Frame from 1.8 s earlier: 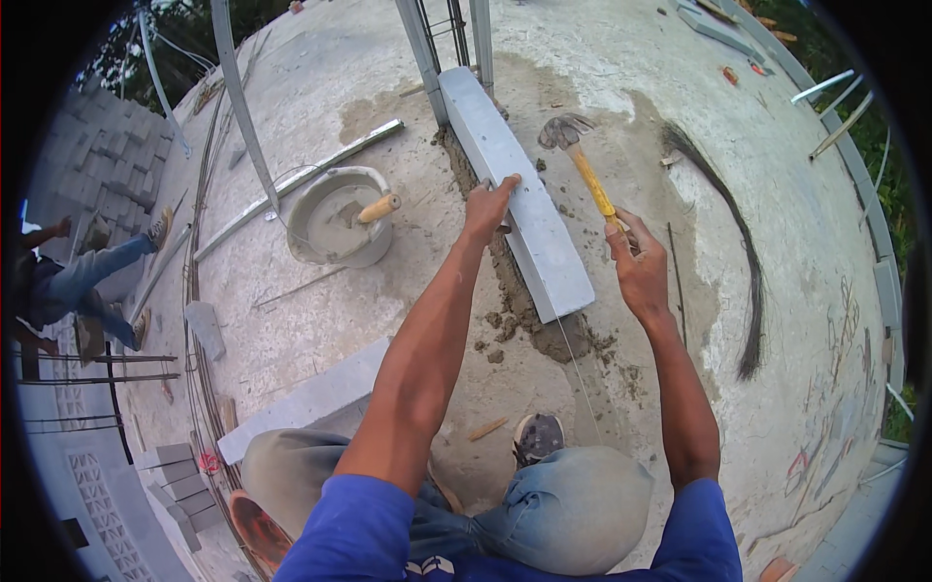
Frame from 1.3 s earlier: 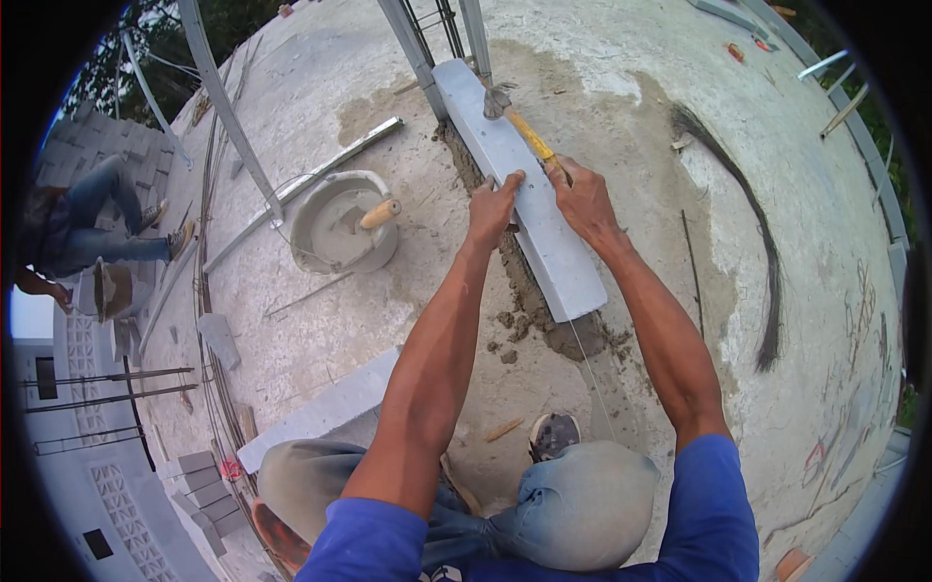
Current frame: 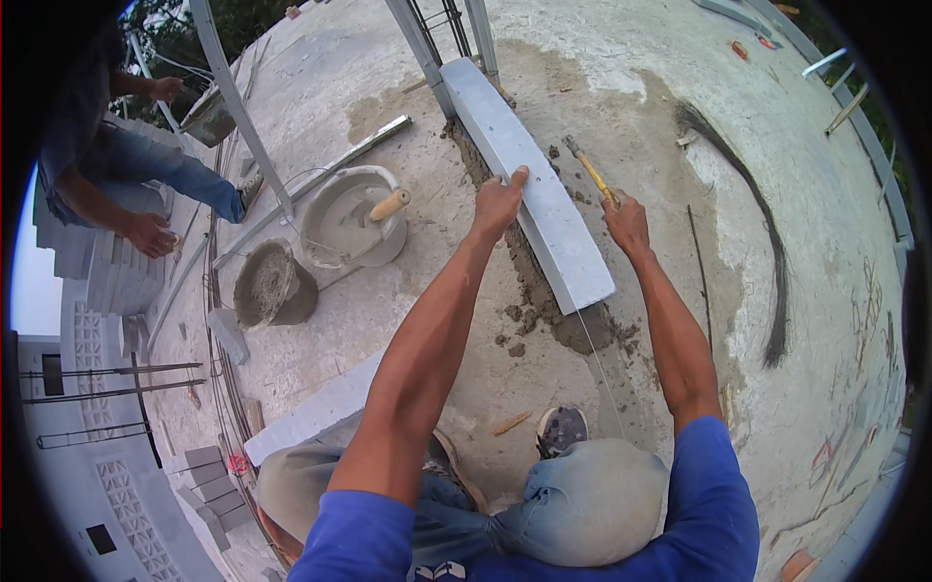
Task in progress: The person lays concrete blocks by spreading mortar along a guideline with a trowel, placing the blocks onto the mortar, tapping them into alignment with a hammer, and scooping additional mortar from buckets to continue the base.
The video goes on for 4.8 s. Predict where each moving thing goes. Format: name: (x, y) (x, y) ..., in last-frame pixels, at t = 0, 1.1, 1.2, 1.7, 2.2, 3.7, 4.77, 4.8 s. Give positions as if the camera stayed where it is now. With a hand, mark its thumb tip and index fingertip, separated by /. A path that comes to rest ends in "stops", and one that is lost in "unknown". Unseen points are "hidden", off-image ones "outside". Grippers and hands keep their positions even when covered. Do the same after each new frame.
yellow-handled claw hammer: (593, 175) hidden hidden (669, 252) stops
wooden-handled trowel: (373, 215) (350, 202) (381, 213) (470, 269) (462, 141) (689, 546) (527, 498) (528, 499)
dark bucket of coarse mortar: (272, 287) (272, 287) (272, 287) (272, 287) (272, 287) (396, 512) (522, 455) (523, 456)
left hand: (524, 171)/(512, 185) (350, 357)/(329, 340) (355, 359)/(333, 341) (354, 361)/(340, 345) (341, 350)/(333, 341) (203, 443)/(300, 478) (469, 434)/(453, 436) (468, 438)/(453, 440)
right hand: (603, 197)/(606, 195) (391, 198)/(387, 185) (424, 216)/(418, 199) (496, 295)/(507, 272) (467, 142)/(481, 156) outside/(678, 537) (528, 509)/(528, 514) (526, 511)/(524, 514)

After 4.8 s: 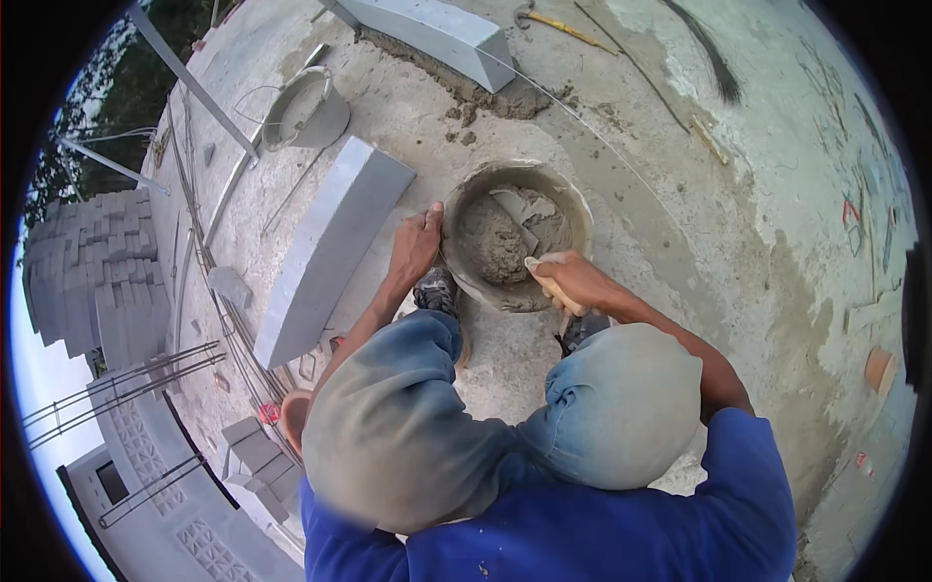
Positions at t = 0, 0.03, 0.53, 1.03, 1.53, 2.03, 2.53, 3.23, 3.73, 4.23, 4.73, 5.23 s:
wooden-handled trowel: (532, 255) (533, 256) (581, 187) (582, 138) (616, 187) (550, 284) (621, 231) (548, 287) (632, 267) (613, 274) (571, 284) (712, 310)
dark bucket of coarse mortar: (517, 236) (518, 236) (499, 244) (503, 247) (513, 243) (551, 248) (503, 241) (547, 249) (501, 237) (554, 250) (521, 236) (501, 236)
left hand: (439, 200)/(434, 229) (439, 204)/(435, 233) (415, 236)/(425, 261) (416, 237)/(435, 256) (427, 228)/(446, 242) (496, 205)/(492, 234) (419, 213)/(439, 222) (494, 199)/(487, 231) (419, 202)/(437, 224) (504, 200)/(493, 230) (448, 189)/(461, 209) (417, 201)/(440, 216)
right hand: (540, 270)/(546, 284) (540, 274)/(542, 287) (592, 198)/(585, 197) (580, 150)/(588, 143) (618, 197)/(625, 211) (564, 298)/(564, 294) (622, 259)/(627, 241) (562, 300)/(561, 293) (635, 298)/(639, 277) (616, 310)/(627, 285) (598, 304)/(582, 299) (694, 335)/(712, 322)

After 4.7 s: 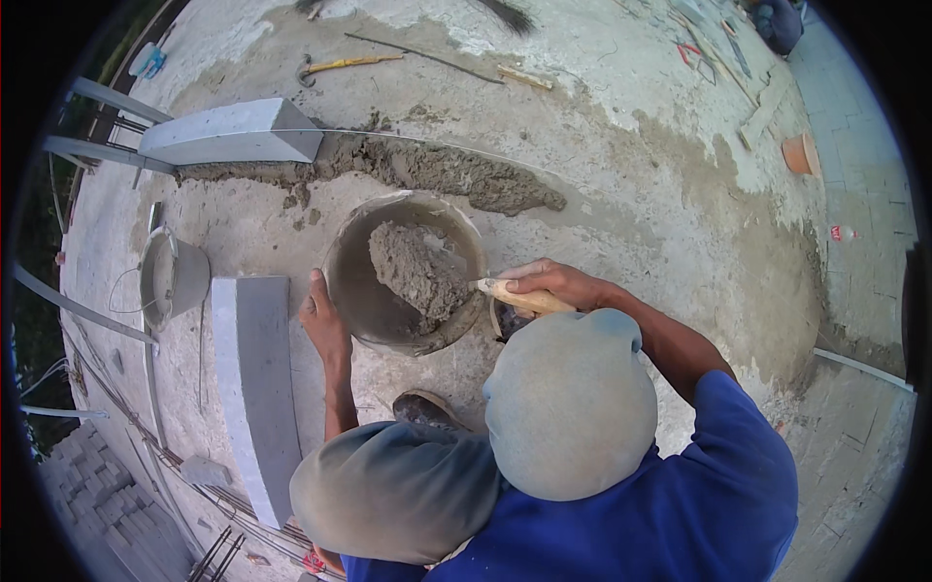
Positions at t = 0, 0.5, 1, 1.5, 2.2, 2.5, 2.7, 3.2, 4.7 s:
wooden-handled trowel: (475, 285) (619, 217) (483, 185) (419, 175) (645, 238) (650, 246) (638, 228) (336, 202) (530, 221)
dark bucket of coarse mortar: (406, 272) (390, 283) (370, 312) (365, 312) (364, 312) (357, 316) (377, 310) (359, 339) (350, 343)
left hand: (315, 274)/(339, 283) (298, 301)/(326, 301) (288, 348)/(314, 339) (285, 352)/(312, 337) (285, 350)/(308, 337) (283, 356)/(307, 345) (289, 354)/(312, 340) (287, 378)/(309, 368) (280, 383)/(305, 372)
right hand: (511, 286)/(495, 291) (618, 250)/(626, 227) (493, 177)/(487, 196) (434, 195)/(441, 188) (645, 265)/(654, 260) (649, 272)/(658, 268) (635, 254)/(645, 253) (332, 201)/(344, 210) (521, 224)/(514, 237)

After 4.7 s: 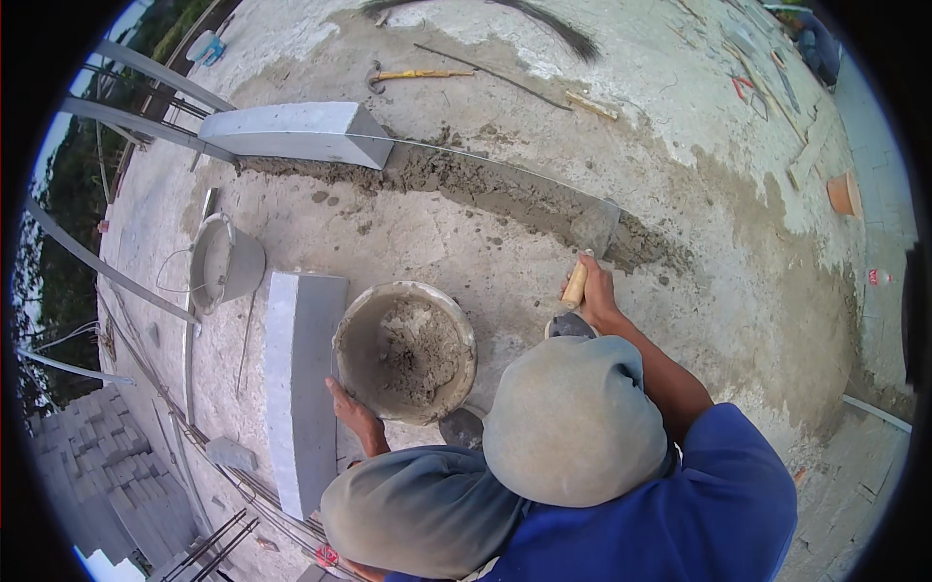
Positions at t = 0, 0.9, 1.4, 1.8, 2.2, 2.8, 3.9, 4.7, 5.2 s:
wooden-handled trowel: (590, 252) (633, 254) (694, 276) (584, 294) (484, 334) (677, 268) (482, 203) (618, 267) (582, 275)
dark bucket of coarse mortar: (405, 352) (401, 351) (402, 351) (453, 326) (454, 325) (402, 343) (408, 343) (406, 345) (397, 348)
left hand: (330, 383)/(355, 375) (329, 381)/(349, 372) (328, 383)/(350, 377) (375, 307)/(392, 324) (387, 301)/(394, 320) (319, 344)/(333, 344) (322, 349)/(345, 346) (318, 351)/(344, 350) (313, 361)/(340, 360)
right hand: (581, 255)/(573, 266) (634, 266)/(641, 278) (682, 303)/(693, 294) (599, 321)/(603, 302) (493, 336)/(504, 349) (673, 292)/(685, 280) (485, 208)/(498, 220) (612, 289)/(624, 271) (593, 282)/(595, 300)

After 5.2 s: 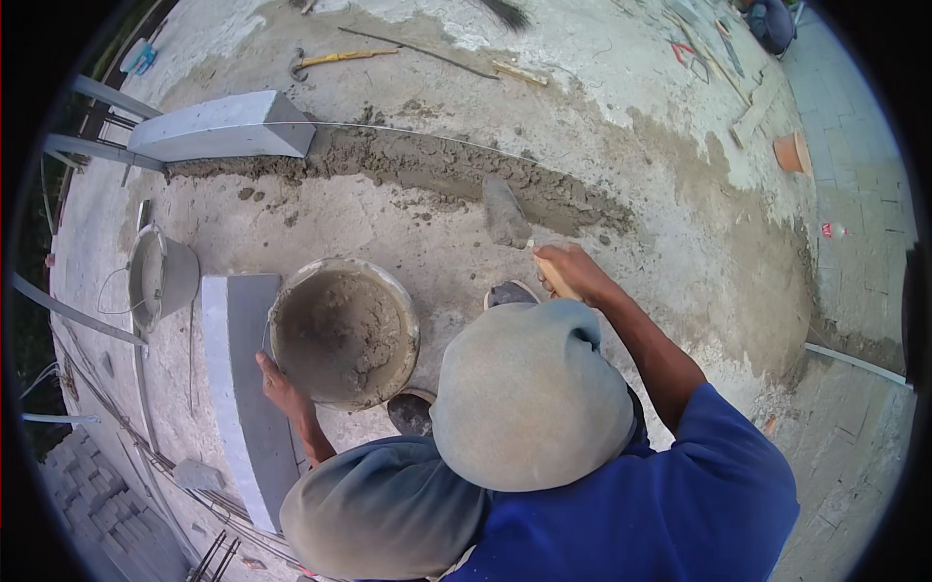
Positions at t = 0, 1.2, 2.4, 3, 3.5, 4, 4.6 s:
wooden-handled trowel: (527, 243) (395, 151) (625, 257) hidden hidden (485, 193) (370, 153)
dark bucket of coarse mortar: (342, 333) (354, 326) (353, 323) (355, 330) (318, 399) (318, 408) (318, 408)
left hand: (260, 356)/(287, 352) (270, 343)/(294, 335) (267, 347)/(293, 343) (275, 336)/(303, 343) (268, 432)/(298, 439) (200, 428)/(208, 433) (222, 290)/(211, 304)
right hand: (539, 250)/(542, 268) (399, 147)/(405, 151) (625, 278)/(631, 267) (572, 224)/(576, 214) (575, 232)/(582, 219) (493, 231)/(502, 213) (358, 145)/(371, 155)

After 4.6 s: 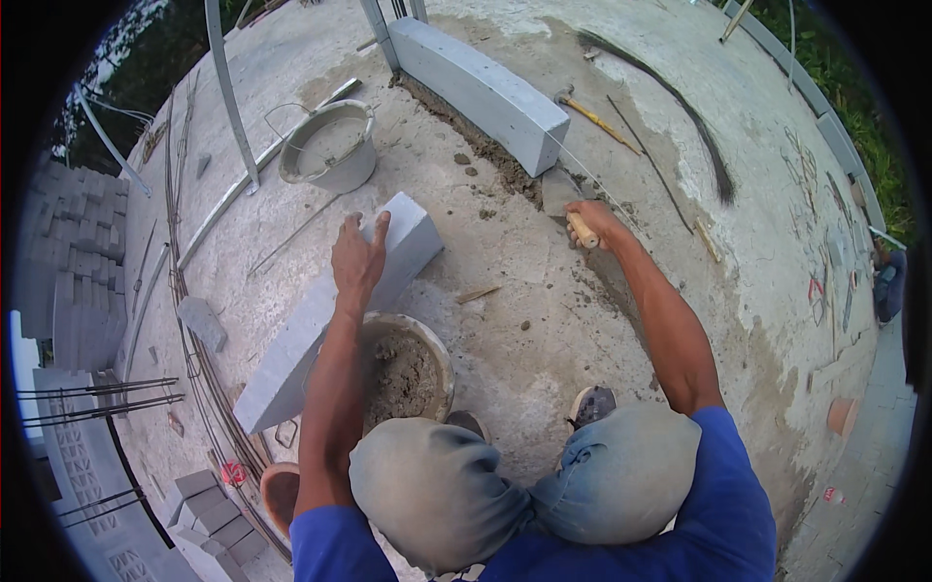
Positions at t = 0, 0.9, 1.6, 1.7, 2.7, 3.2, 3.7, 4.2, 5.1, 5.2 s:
wooden-handled trowel: (569, 212) (556, 210) (699, 431) (695, 433) (564, 228) (599, 240) (607, 269) hidden hidden hidden
pale bucket of smooth cement mix: (329, 147) (329, 147) (329, 147) (329, 147) (329, 147) (329, 147) (329, 147) (329, 147) (377, 152) (412, 161)
left hand: (385, 214)/(356, 214) (382, 218)/(358, 218) (363, 215)/(344, 217) (364, 218)/(345, 219) (370, 221)/(350, 223) (366, 222)/(347, 224) (375, 218)/(358, 221) (391, 219)/(358, 210) (392, 84)/(389, 115) (408, 89)/(402, 120)
right hand: (566, 199)/(567, 214) (558, 208)/(550, 218) (685, 440)/(700, 433) (692, 440)/(691, 437) (571, 226)/(555, 234) (591, 242)/(594, 250) (610, 287)/(615, 288) unknown

